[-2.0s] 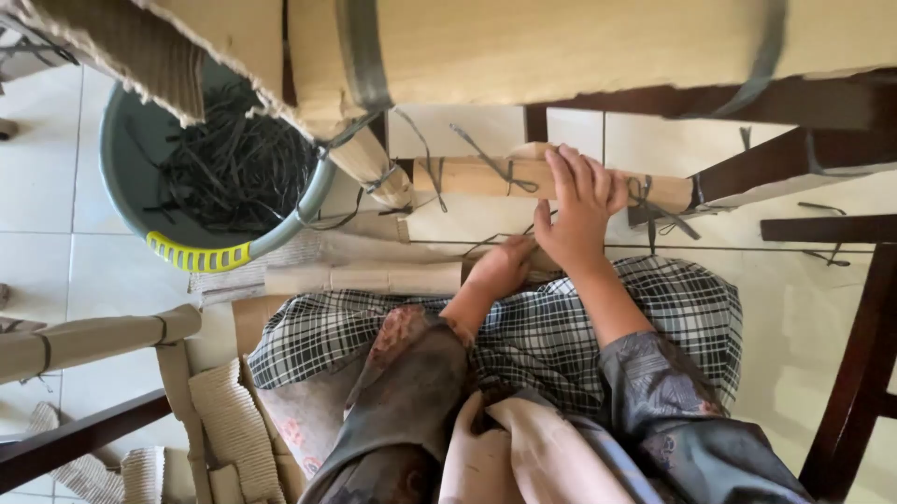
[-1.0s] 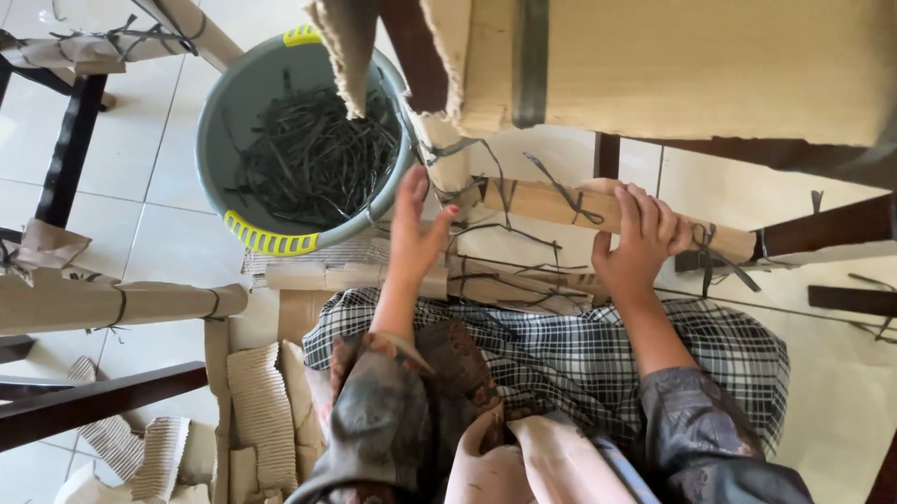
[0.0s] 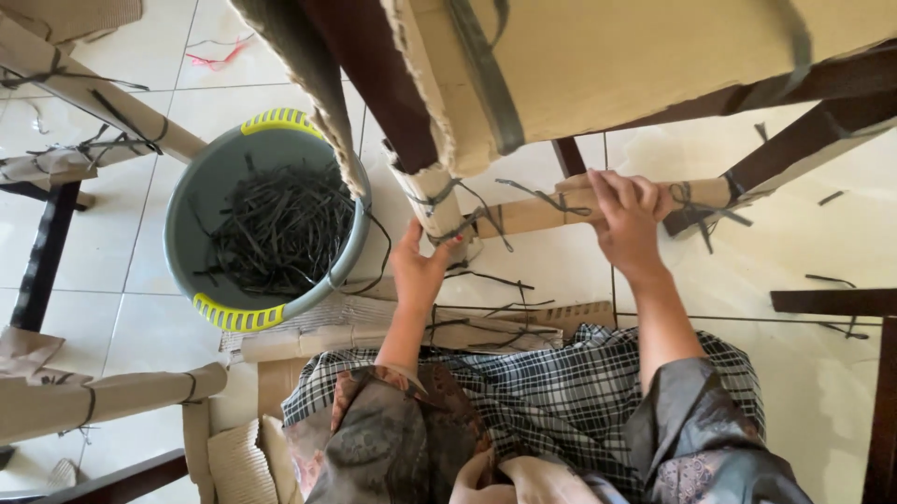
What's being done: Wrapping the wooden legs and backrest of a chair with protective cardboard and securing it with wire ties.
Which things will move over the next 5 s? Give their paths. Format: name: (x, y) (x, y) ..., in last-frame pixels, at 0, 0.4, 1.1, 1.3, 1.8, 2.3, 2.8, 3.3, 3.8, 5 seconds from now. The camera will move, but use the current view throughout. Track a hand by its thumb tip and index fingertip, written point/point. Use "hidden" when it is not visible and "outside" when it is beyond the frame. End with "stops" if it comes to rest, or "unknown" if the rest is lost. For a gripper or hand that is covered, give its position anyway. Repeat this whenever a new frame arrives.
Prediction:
dark wooden chair with cardboard-covered seat and back: (589, 91) (598, 87) (660, 96) (674, 118) (685, 131) (688, 118) (714, 118) (718, 98) (713, 116) (540, 87)
left hand: (465, 238)/(427, 212) (505, 261)/(488, 217) (602, 305)/(601, 247) (610, 300)/(632, 248) (519, 320)/(504, 296) (513, 332)/(512, 312) (520, 270)/(519, 244) (515, 162)/(485, 134) (516, 164)/(505, 138) (427, 243)/(393, 215)
right hand: (588, 216)/(591, 173) (629, 220)/(661, 160) (598, 251)/(655, 235) (637, 252)/(695, 235) (604, 249)/(704, 228) (656, 232)/(740, 211) (716, 262)/(782, 246) (723, 249)/(800, 280) (691, 262)/(799, 276) (635, 215)/(723, 198)

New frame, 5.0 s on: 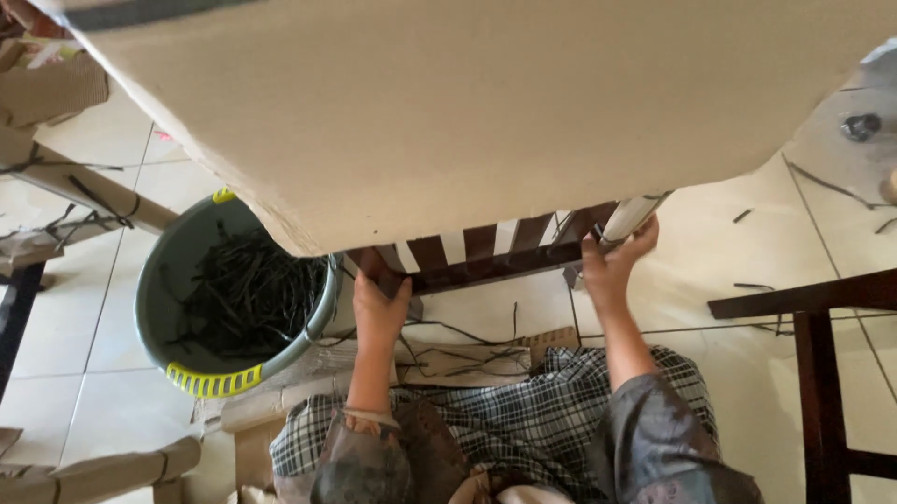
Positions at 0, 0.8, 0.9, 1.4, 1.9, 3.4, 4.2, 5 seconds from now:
dark wooden chair with cardboard-covered seat and back: (491, 140) (546, 134) (538, 142) (542, 151) (529, 161) (512, 170) (548, 146) (589, 121)
left hand: (405, 283)/(371, 260) (434, 266)/(406, 243) (447, 264)/(414, 240) (491, 268)/(457, 245) (511, 274)/(477, 253) (407, 362)/(401, 348) (455, 300)/(462, 278) (481, 312)/(491, 287)
right hand: (586, 241)/(655, 220) (481, 314)/(494, 275) (480, 322)/(489, 291) (449, 375)/(444, 349) (439, 369)/(430, 356) (444, 356)/(433, 351) (482, 269)/(516, 252) (541, 279)/(575, 251)

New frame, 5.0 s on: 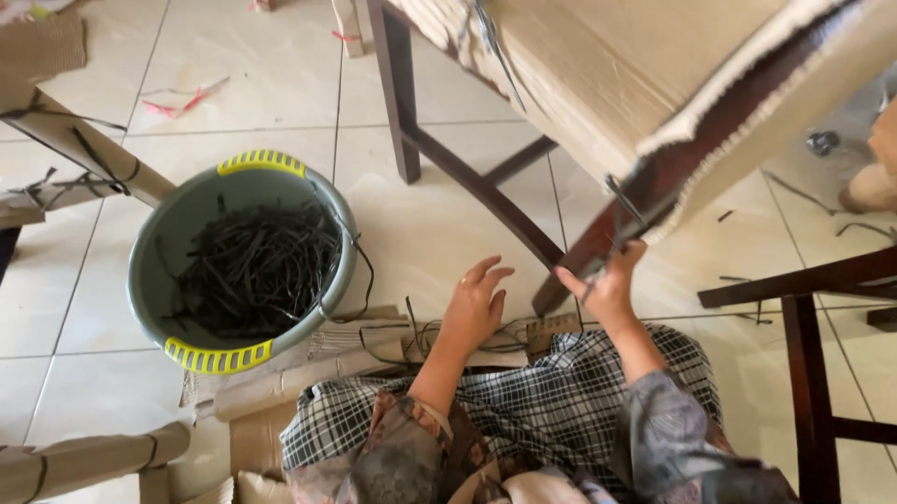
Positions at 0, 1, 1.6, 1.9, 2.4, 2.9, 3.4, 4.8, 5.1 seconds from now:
dark wooden chair with cardboard-covered seat and back: (617, 112) (615, 92) (601, 92) (589, 85) (555, 92) (528, 83) (570, 182) (553, 210) (553, 210)
curled pale corrugated cardboard sheet: (306, 381) (306, 381) (306, 381) (306, 381) (306, 381) (306, 381) (306, 381) (306, 381) (349, 354)
left hand: (501, 295)/(513, 270) (495, 198)/(508, 189) (492, 228)/(500, 228) (485, 234)/(492, 233) (468, 232)/(484, 212) (457, 235)/(467, 214) (443, 345)/(433, 317) (462, 365)/(460, 359) (421, 324)/(419, 323)
right hand: (557, 265)/(593, 238) (571, 253)/(614, 224) (581, 271)/(611, 248) (578, 269)/(607, 246) (552, 250)/(586, 236) (545, 247)/(607, 209) (534, 276)/(609, 243) (493, 340)/(483, 324) (501, 368)/(485, 339)

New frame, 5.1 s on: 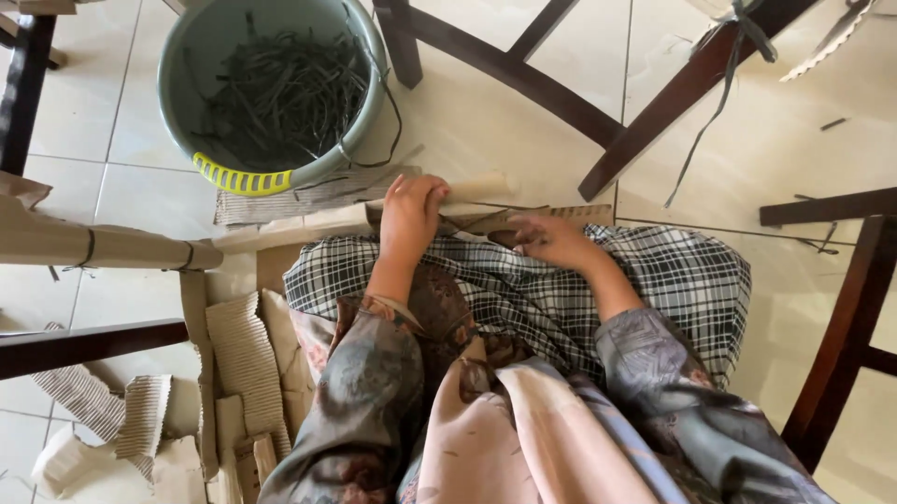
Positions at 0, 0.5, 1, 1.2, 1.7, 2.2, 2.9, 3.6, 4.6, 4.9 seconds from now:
curled pale corrugated cardboard sheet: (371, 211) (492, 211) (581, 176) (603, 143) (669, 109) (658, 121) stops
black tie strip: hidden hidden hidden hidden hidden hidden (454, 171) (466, 175) (492, 183) (556, 177)
left hand: (447, 189)/(445, 189) (437, 203)/(443, 195) (536, 137)/(553, 129) (563, 117)/(577, 104) (617, 127)/(615, 101) (554, 165)/(549, 131) (500, 289)/(496, 289) (503, 265)/(502, 262) (500, 208)/(512, 201) (521, 243)/(516, 244)
right hand: (522, 250)/(512, 220) (519, 232)/(523, 245) (549, 204)/(556, 183) (575, 185)/(584, 184) (604, 185)/(622, 178) (603, 191)/(639, 178) (477, 221)/(477, 211) (474, 191)/(474, 188) (518, 215)/(527, 197) (554, 188)/(544, 194)

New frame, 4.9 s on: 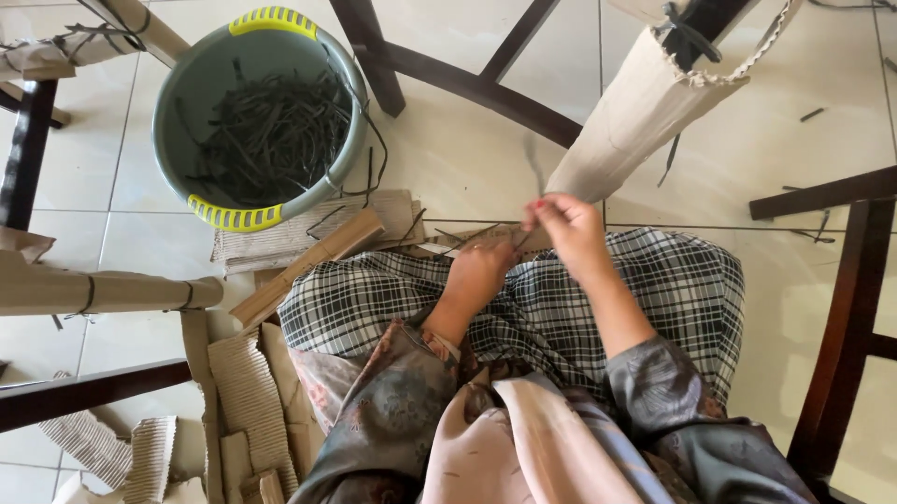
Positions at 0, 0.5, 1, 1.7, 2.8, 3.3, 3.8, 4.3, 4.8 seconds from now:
black tie strip: (537, 189) (659, 163) (768, 172) (707, 135) (656, 186) (653, 190) (649, 195) (656, 153) (569, 135)
left hand: (512, 256)/(507, 258) (503, 264)/(506, 257) (503, 264)/(512, 259) (518, 255)/(531, 253) (642, 264)/(654, 241) (605, 266)/(620, 252) (586, 265)/(599, 251) (539, 229)/(546, 217) (563, 140)/(568, 127)
right hand: (536, 200)/(527, 207) (678, 197)/(663, 197) (808, 201)/(796, 238) (754, 145)/(754, 169) (654, 165)/(675, 161) (678, 160)/(676, 158) (666, 146)/(668, 143) (657, 141)/(658, 138) (660, 138)/(657, 135)

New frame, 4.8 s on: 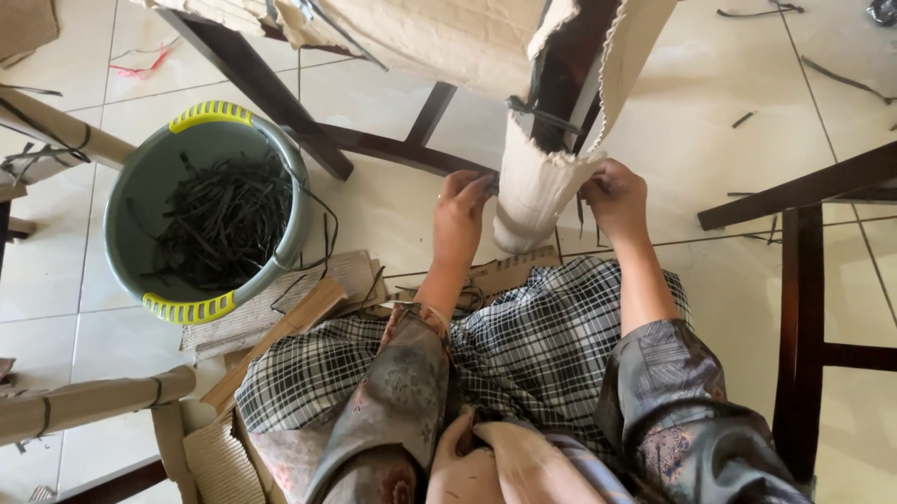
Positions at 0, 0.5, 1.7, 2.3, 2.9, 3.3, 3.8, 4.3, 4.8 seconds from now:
curled pale corrugated cardboard sheet: (538, 189) (538, 189) (569, 181) (548, 168) (554, 167) (552, 155) (549, 157) stops
black tie strip: (493, 185) (479, 205) (494, 184) (527, 183) (544, 208) (573, 188) (570, 200) (561, 200) (539, 203)
left hand: (488, 191)/(490, 179) (462, 229)/(466, 232) (463, 232)/(466, 239) (522, 280)/(525, 279) (562, 234)/(578, 227) (569, 202)/(584, 188) (569, 204)/(578, 201) (565, 193)/(572, 183) (538, 215)/(534, 204)
right hand: (579, 176)/(576, 173) (570, 261)/(573, 208) (557, 214)/(573, 194) (546, 183)/(602, 159) (580, 206)/(576, 204) (570, 219)/(575, 221) (635, 228)/(646, 235) (565, 198)/(564, 199) (560, 213)/(550, 219)

